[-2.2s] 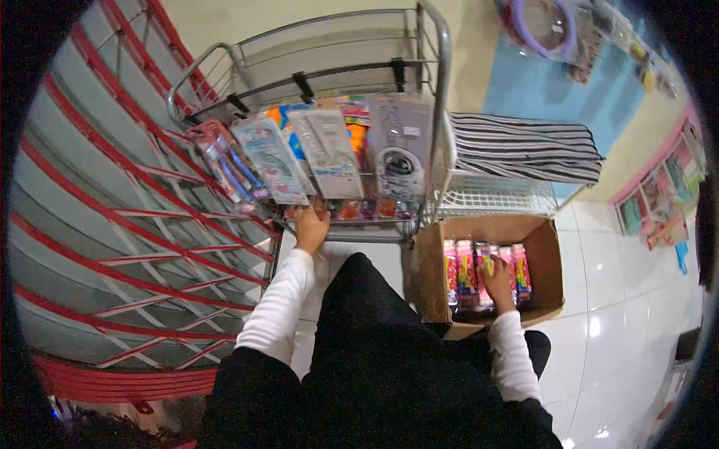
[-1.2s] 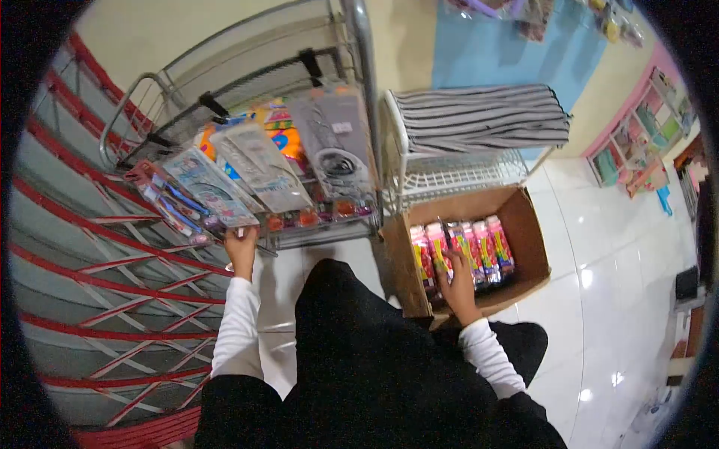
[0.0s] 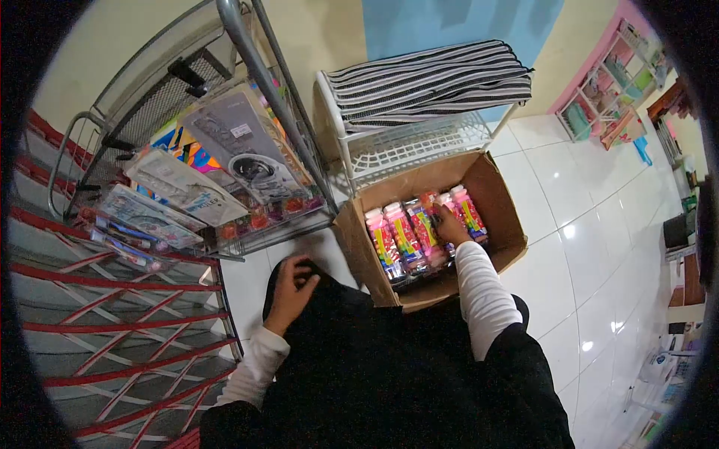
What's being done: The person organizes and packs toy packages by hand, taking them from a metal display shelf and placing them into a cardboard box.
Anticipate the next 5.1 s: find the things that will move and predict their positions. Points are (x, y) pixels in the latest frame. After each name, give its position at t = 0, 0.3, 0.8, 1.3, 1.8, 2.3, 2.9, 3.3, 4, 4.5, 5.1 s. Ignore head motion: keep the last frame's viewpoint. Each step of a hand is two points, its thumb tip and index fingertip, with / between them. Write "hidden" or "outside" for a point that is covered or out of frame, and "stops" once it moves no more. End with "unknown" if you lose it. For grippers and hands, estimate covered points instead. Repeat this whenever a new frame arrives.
clear toy pack with orange and teal pieces: (431, 205) (434, 209) (442, 253) (413, 281) (411, 276) hidden hidden hidden hidden hidden hidden
clear toy pack with orange top: (228, 232) (228, 232) (228, 232) (228, 232) (228, 232) (228, 232) hidden hidden (235, 231) (225, 233) (335, 248)
left hand: (315, 278)/(306, 258) (275, 270)/(264, 255) (338, 293)/(334, 273) (327, 293)/(323, 272) (308, 283)/(302, 262) (234, 250)/(225, 236) (242, 219)/(236, 211) (235, 218)/(230, 215) (233, 221)/(229, 220) (228, 235)/(223, 228) (332, 275)/(321, 259)
right hand: (435, 223)/(435, 203) (434, 225)/(448, 207) (455, 256)/(450, 240) (431, 283)/(428, 277) (418, 287)/(421, 276) (413, 287)/(414, 281) (397, 292)/(407, 285) (419, 285)/(412, 286) (405, 273)/(394, 258) (396, 277)/(387, 260) (341, 279)/(352, 245)

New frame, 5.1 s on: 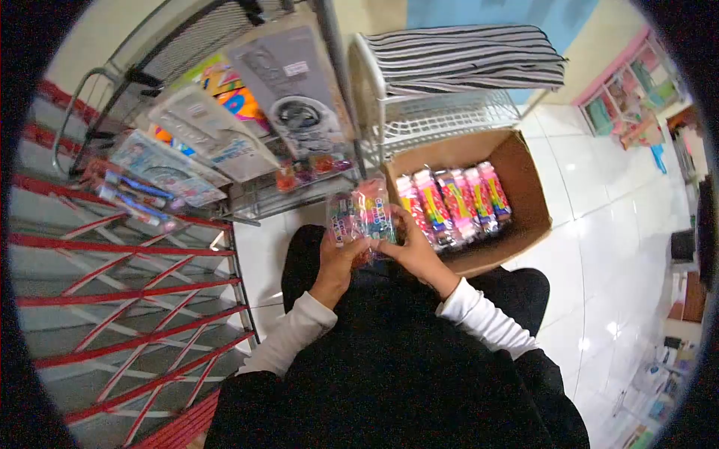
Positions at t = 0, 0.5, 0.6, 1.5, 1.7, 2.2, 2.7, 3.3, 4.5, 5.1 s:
clear toy pack with orange top: (372, 210) (443, 243) (432, 253) (441, 248) hidden hidden hidden hidden hidden hidden
clear toy pack with pink top: (342, 219) (349, 235) (345, 235) (411, 220) (459, 219) (432, 253) (434, 254) (443, 253) stops
clear toy pack with orange top: (285, 177) (285, 177) (285, 177) (285, 177) (285, 177) (285, 177) (285, 177) (284, 177) (484, 240) (476, 248)
left hand: (367, 238)/(355, 220) (372, 264)/(355, 243) (366, 264)/(350, 244) (425, 254)/(408, 227) (450, 250)/(441, 215) (422, 246)/(419, 222) (352, 194)/(340, 175) (286, 159)/(285, 167) (426, 243)/(428, 209) (423, 244)/(428, 209)
right hand: (376, 243)/(388, 208) (465, 253)/(450, 236) (451, 259)/(438, 242) (456, 204)/(438, 200) (466, 220)/(461, 197) (435, 256)/(429, 249) (428, 259)/(427, 253) (447, 248)/(442, 233) (486, 239)/(486, 240) (479, 252)/(478, 252)

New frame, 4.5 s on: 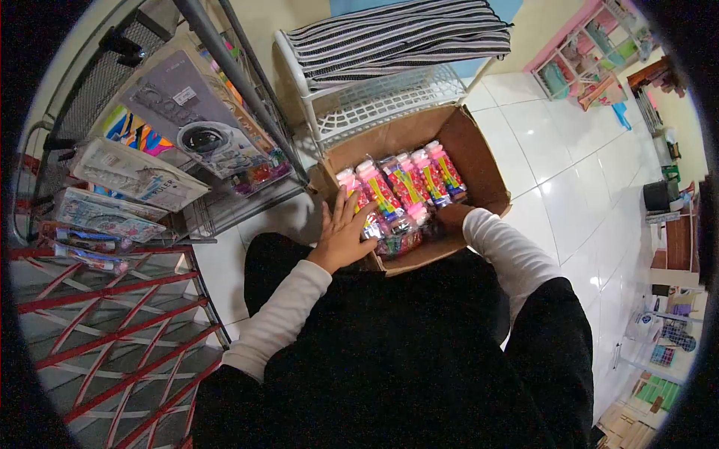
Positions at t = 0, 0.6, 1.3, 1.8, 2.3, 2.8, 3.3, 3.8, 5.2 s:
clear toy pack with orange cap: hidden hidden hidden (228, 180) (251, 198) (403, 198) (431, 228) (429, 226) hidden
clear toy pack with purple pieces: hidden hidden hidden hidden (257, 167) (257, 167) (257, 167) (256, 165) (430, 187)
left hand: (373, 239)/(370, 203) (371, 240)/(370, 204) (257, 171)/(236, 161) (246, 171)/(241, 160) (256, 201)/(239, 186) (369, 215)/(352, 180) (234, 185)/(226, 180) (263, 156)/(246, 147) (326, 219)/(320, 203)
right hand: (443, 221)/(444, 221) (440, 234)/(439, 234) (423, 266)/(415, 257) (433, 276)/(411, 268) (432, 215)/(420, 199) (429, 213)/(411, 189) (434, 239)/(431, 230) (429, 230)/(430, 227) (442, 208)/(426, 186)

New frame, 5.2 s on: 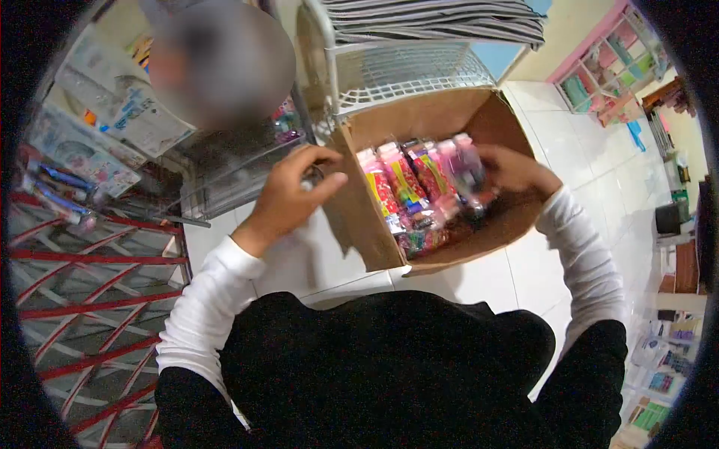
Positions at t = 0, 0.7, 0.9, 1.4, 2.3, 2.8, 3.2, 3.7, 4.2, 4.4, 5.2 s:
clear toy pack with purple pieces: (465, 171) (466, 221) (466, 224) (462, 221) (469, 222) (477, 222) hidden hidden hidden hidden hidden
clear toy pack with red and green pieces: (286, 121) (285, 120) (284, 124) (283, 121) (396, 216) (481, 167) (475, 222) (485, 211) stops
left hand: (343, 180)/(337, 160) (294, 114)/(281, 105) (295, 114)/(284, 112) (292, 110)/(287, 106) (386, 242)/(378, 206) (414, 212)/(409, 165) (394, 205)/(395, 177) (256, 114)/(243, 102) (259, 104)/(250, 93) (260, 104)/(250, 94) (298, 194)/(281, 161)
right hand: (481, 193)/(461, 167) (478, 222)/(473, 220) (477, 219)/(474, 217) (476, 224)/(465, 209) (408, 197)/(390, 183) (479, 185)/(468, 156) (480, 222)/(480, 215) (486, 167)/(488, 156) (484, 172)/(483, 159) (487, 167)/(488, 160) (484, 139)/(450, 159)

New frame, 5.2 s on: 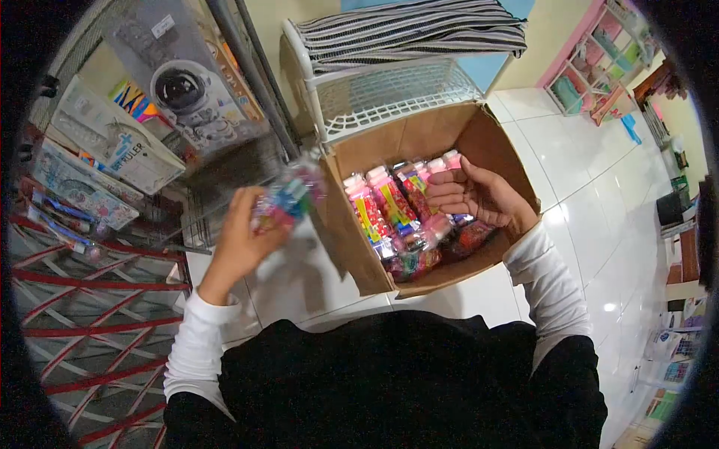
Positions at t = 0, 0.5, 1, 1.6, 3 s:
clear toy pack with blue and pink pieces: (289, 196) (440, 204) (415, 259) stops
left hand: (284, 227)/(267, 196) (403, 238)/(394, 196) (241, 177)/(235, 171) (199, 155)/(187, 141) (420, 228)/(414, 166)
right hand: (464, 159)/(432, 181) (444, 207)/(438, 182) (431, 271)/(407, 246) (428, 228)/(427, 215) (416, 187)/(418, 159)

